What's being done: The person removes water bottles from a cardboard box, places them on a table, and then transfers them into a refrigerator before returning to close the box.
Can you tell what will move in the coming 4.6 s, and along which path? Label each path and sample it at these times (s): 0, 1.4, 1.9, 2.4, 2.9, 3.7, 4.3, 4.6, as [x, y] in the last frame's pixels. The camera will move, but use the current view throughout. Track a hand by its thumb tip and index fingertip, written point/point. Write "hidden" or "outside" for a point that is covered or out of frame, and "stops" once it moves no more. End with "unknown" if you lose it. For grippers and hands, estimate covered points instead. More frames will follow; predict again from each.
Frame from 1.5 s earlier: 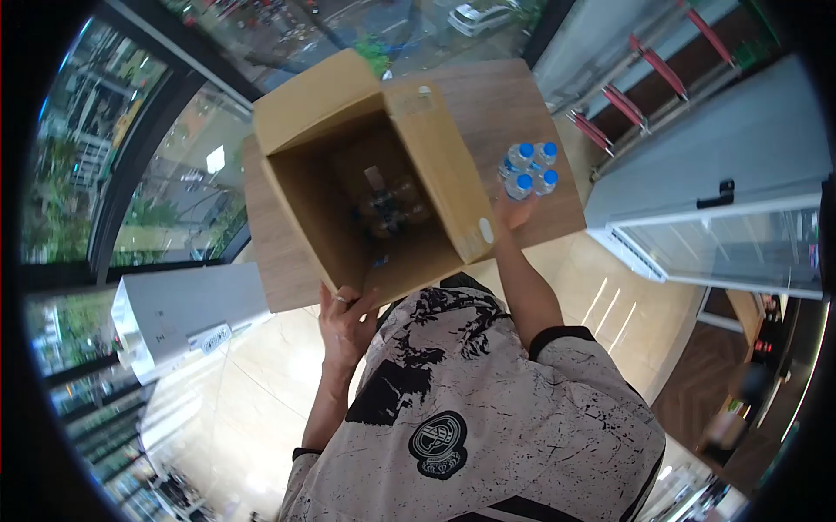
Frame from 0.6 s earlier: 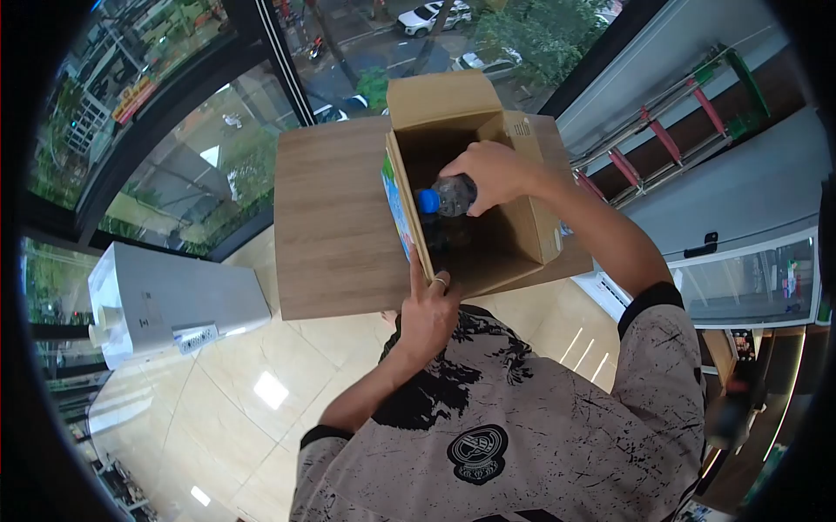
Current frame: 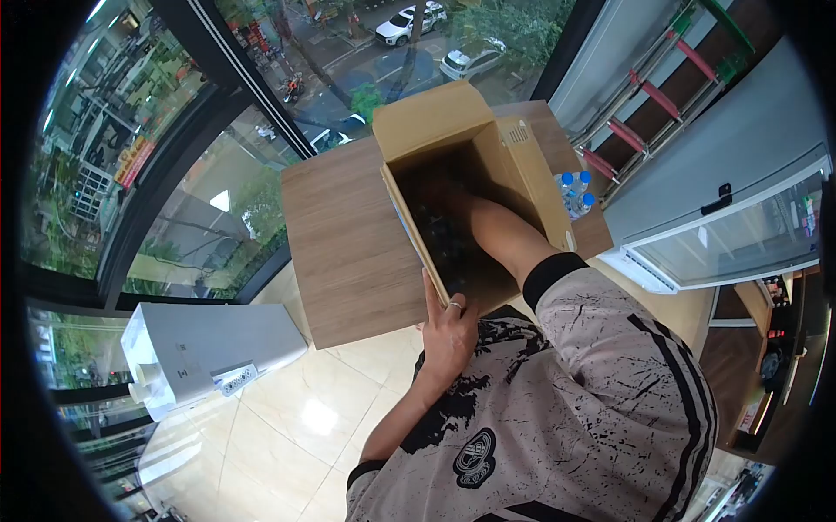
water bottle with blue cap: [580, 205] [580, 205] [573, 212] [583, 188] [437, 205] hidden hidden hidden
right hand: [423, 209]/[410, 194] [571, 216]/[601, 209] [560, 216]/[582, 209] [565, 228]/[561, 165] [456, 215]/[442, 191] [431, 197]/[412, 188] [425, 193]/[421, 191] [428, 193]/[424, 193]

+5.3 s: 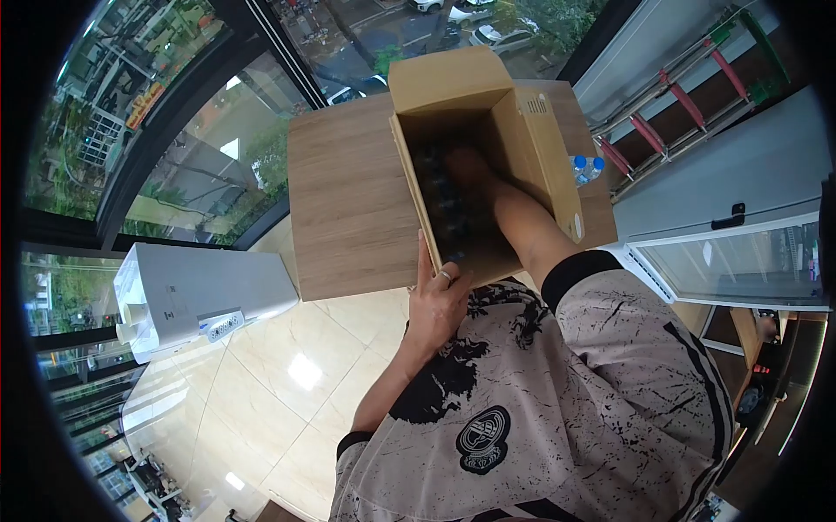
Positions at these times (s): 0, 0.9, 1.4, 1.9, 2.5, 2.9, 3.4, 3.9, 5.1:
printed cardboard box: [478, 176] [485, 180] [459, 148] [446, 154] [428, 158] stops
water bottle with blue cap: [576, 167] [576, 167] [576, 167] [555, 172] [580, 112] [477, 129] [437, 123] [464, 145] hidden
left hand: [461, 285]/[470, 274] [460, 282]/[469, 276] [446, 240]/[447, 228] [437, 254]/[432, 229] [561, 170]/[540, 80] [499, 185]/[456, 136] [466, 177]/[418, 144] [364, 208]/[335, 190] [319, 265]/[309, 250]
right hand: [450, 164]/[444, 155] [457, 170]/[455, 160] [607, 141]/[608, 144] [559, 167]/[568, 162] [642, 84]/[603, 48] [491, 94]/[466, 80] [430, 129]/[413, 94] [463, 161]/[448, 127] [425, 120]/[421, 107]

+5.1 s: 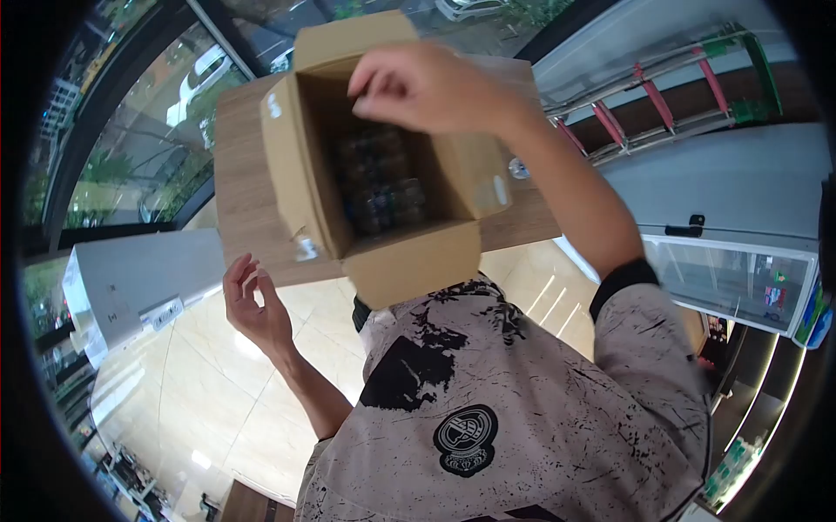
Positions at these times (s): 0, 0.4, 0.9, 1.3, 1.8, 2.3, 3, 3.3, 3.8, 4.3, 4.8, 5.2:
printed cardboard box: [385, 163] [385, 163] [385, 163] [385, 163] [385, 163] [385, 163] [385, 163] [385, 163] [385, 163] [471, 152] [487, 150] [451, 151]
water bottle with blue cap: [519, 168] [519, 168] [546, 122] [380, 149] [422, 139] [414, 154] hidden hidden hidden hidden hidden hidden
left hand: [259, 274]/[248, 258] [292, 236]/[283, 225] [282, 288]/[268, 278] [362, 172]/[316, 119] [382, 137]/[361, 130] [310, 218]/[301, 206] [276, 264]/[266, 254] [289, 256]/[279, 243] [330, 246]/[322, 229] [420, 264]/[387, 223] [389, 208]/[365, 188] [385, 205]/[362, 187]
right hand: [386, 114]/[381, 95] [529, 169]/[552, 174] [524, 126]/[546, 115] [405, 153]/[435, 93] [439, 171]/[426, 115] [440, 181]/[421, 159] [396, 175]/[383, 158] [410, 171]/[396, 158] [420, 148]/[419, 121] [566, 185]/[540, 185] [561, 193]/[537, 177] [480, 47]/[503, 34]

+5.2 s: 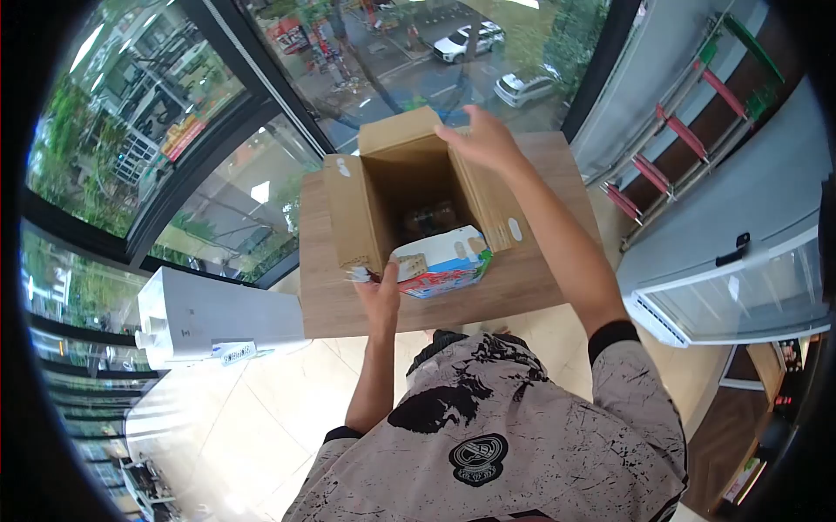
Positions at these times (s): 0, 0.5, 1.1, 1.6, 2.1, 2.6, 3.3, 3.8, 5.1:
printed cardboard box: [421, 211] [445, 210] [441, 219] [441, 221] [429, 226] [401, 224] [408, 219] [435, 216] [430, 215]
left hand: [391, 259]/[376, 247] [405, 261]/[380, 233] [426, 286]/[410, 245] [414, 297]/[410, 247] [409, 285]/[406, 249] [391, 240]/[386, 237] [404, 207]/[382, 196] [389, 158]/[364, 151] [391, 163]/[370, 153]
right hand: [441, 130]/[471, 113] [424, 159]/[420, 142] [460, 217]/[472, 197] [440, 242]/[444, 212] [459, 235]/[475, 190] [448, 238]/[460, 186] [441, 204]/[447, 171] [430, 181]/[434, 144] [438, 185]/[436, 162]

